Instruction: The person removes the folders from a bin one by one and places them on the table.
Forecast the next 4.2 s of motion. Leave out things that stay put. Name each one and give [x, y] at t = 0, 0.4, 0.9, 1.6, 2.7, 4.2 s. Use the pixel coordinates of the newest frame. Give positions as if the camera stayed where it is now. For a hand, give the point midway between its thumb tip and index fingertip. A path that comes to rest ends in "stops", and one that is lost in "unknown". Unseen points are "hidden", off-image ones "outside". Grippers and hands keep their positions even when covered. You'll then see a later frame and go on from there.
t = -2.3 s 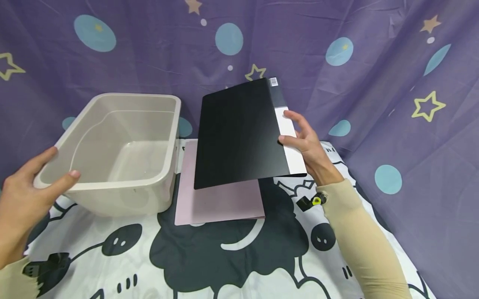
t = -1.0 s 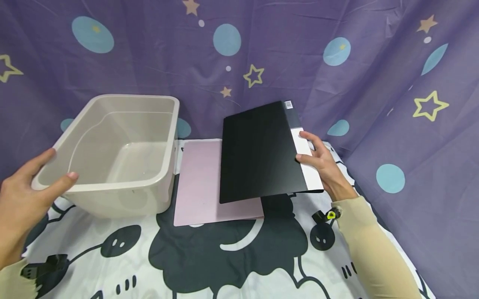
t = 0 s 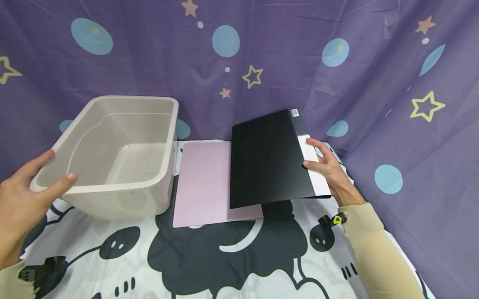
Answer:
black folder with white spine label: [277, 159] [282, 161] [287, 164] [294, 166] [299, 167] [299, 171]
right hand: [299, 152] [303, 154] [308, 155] [313, 156] [317, 155] [317, 160]

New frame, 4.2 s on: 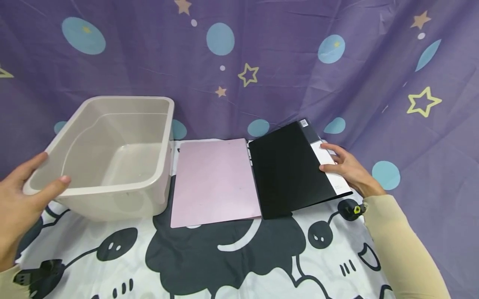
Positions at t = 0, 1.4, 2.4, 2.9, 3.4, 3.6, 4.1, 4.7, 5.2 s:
right hand: [315, 158] [316, 165] [315, 171] [314, 172] [313, 173] stops

